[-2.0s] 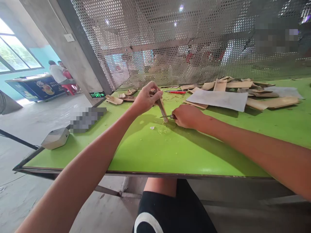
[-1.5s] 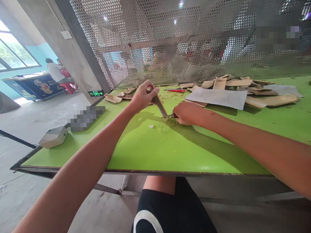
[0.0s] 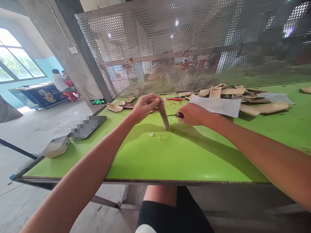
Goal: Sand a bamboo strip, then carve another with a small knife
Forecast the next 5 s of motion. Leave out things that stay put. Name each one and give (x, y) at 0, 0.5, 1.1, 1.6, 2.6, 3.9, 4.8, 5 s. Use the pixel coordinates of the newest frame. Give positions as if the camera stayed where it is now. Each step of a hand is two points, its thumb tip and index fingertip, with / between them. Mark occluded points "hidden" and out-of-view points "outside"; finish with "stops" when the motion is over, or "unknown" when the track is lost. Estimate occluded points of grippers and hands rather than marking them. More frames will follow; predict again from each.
dark brown bamboo strip: (163, 115) (165, 115) (164, 115) (164, 115) (156, 104) hidden (159, 115) (159, 116)
small knife with reddish-brown handle: (178, 115) (179, 107) (175, 111) (174, 114) (178, 108) (171, 117) (171, 112) (170, 119)
left hand: (163, 99)/(162, 102) (168, 102)/(169, 103) (167, 100)/(168, 104) (167, 99)/(167, 104) (150, 87)/(152, 91) unknown
right hand: (181, 118)/(183, 120) (178, 111)/(181, 112) (175, 113)/(177, 112) (176, 114)/(178, 113) (170, 114)/(179, 120) (161, 110)/(162, 112) (173, 116)/(170, 114) (172, 120)/(169, 117)

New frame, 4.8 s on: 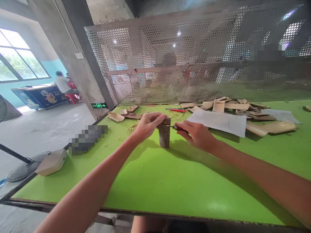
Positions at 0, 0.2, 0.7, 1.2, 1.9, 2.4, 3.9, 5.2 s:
small knife with reddish-brown handle: (176, 128) (174, 135) (176, 133) (175, 128) (174, 132) (174, 132) (174, 133) (175, 135)
right hand: (178, 133)/(174, 129) (177, 136)/(173, 132) (177, 137)/(175, 134) (177, 135)/(175, 132) (176, 136)/(174, 134) (176, 136)/(173, 133) (176, 138)/(174, 135) (176, 137)/(174, 136)

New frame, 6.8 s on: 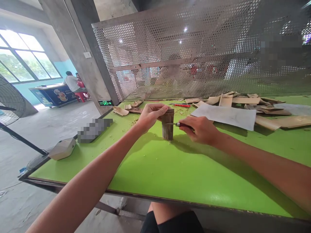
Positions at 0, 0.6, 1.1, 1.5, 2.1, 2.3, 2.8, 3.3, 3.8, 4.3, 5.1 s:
small knife with reddish-brown handle: (179, 124) (179, 123) (180, 118) (179, 120) (180, 121) (182, 122) (184, 122) (186, 122) (181, 121) stops
right hand: (180, 128)/(178, 126) (181, 125)/(179, 122) (180, 123)/(178, 120) (180, 124)/(178, 122) (181, 123)/(179, 121) (184, 124)/(180, 121) (185, 124)/(182, 122) (188, 123)/(184, 121) (183, 125)/(180, 122) (180, 124)/(179, 121) (181, 126)/(178, 123)

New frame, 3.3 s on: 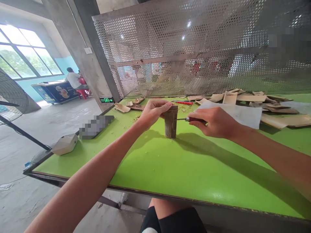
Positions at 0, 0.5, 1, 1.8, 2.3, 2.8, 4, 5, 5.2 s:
small knife with reddish-brown handle: (189, 119) (183, 118) (183, 116) (183, 117) (182, 117) (180, 120) (180, 119) (179, 124) (179, 126)
right hand: (191, 120)/(187, 118) (186, 122)/(183, 119) (183, 121)/(181, 118) (183, 123)/(181, 120) (182, 124)/(179, 122) (181, 124)/(180, 123) stops

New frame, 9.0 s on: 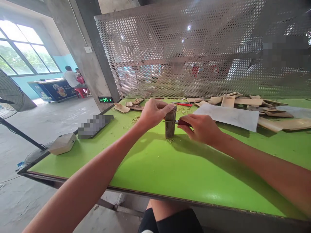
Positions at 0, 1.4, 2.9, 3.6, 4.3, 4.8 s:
right hand: (179, 128)/(180, 126) (181, 126)/(181, 123) (185, 127)/(184, 123) (185, 126)/(185, 123) (182, 126)/(183, 125) (178, 127)/(179, 125)

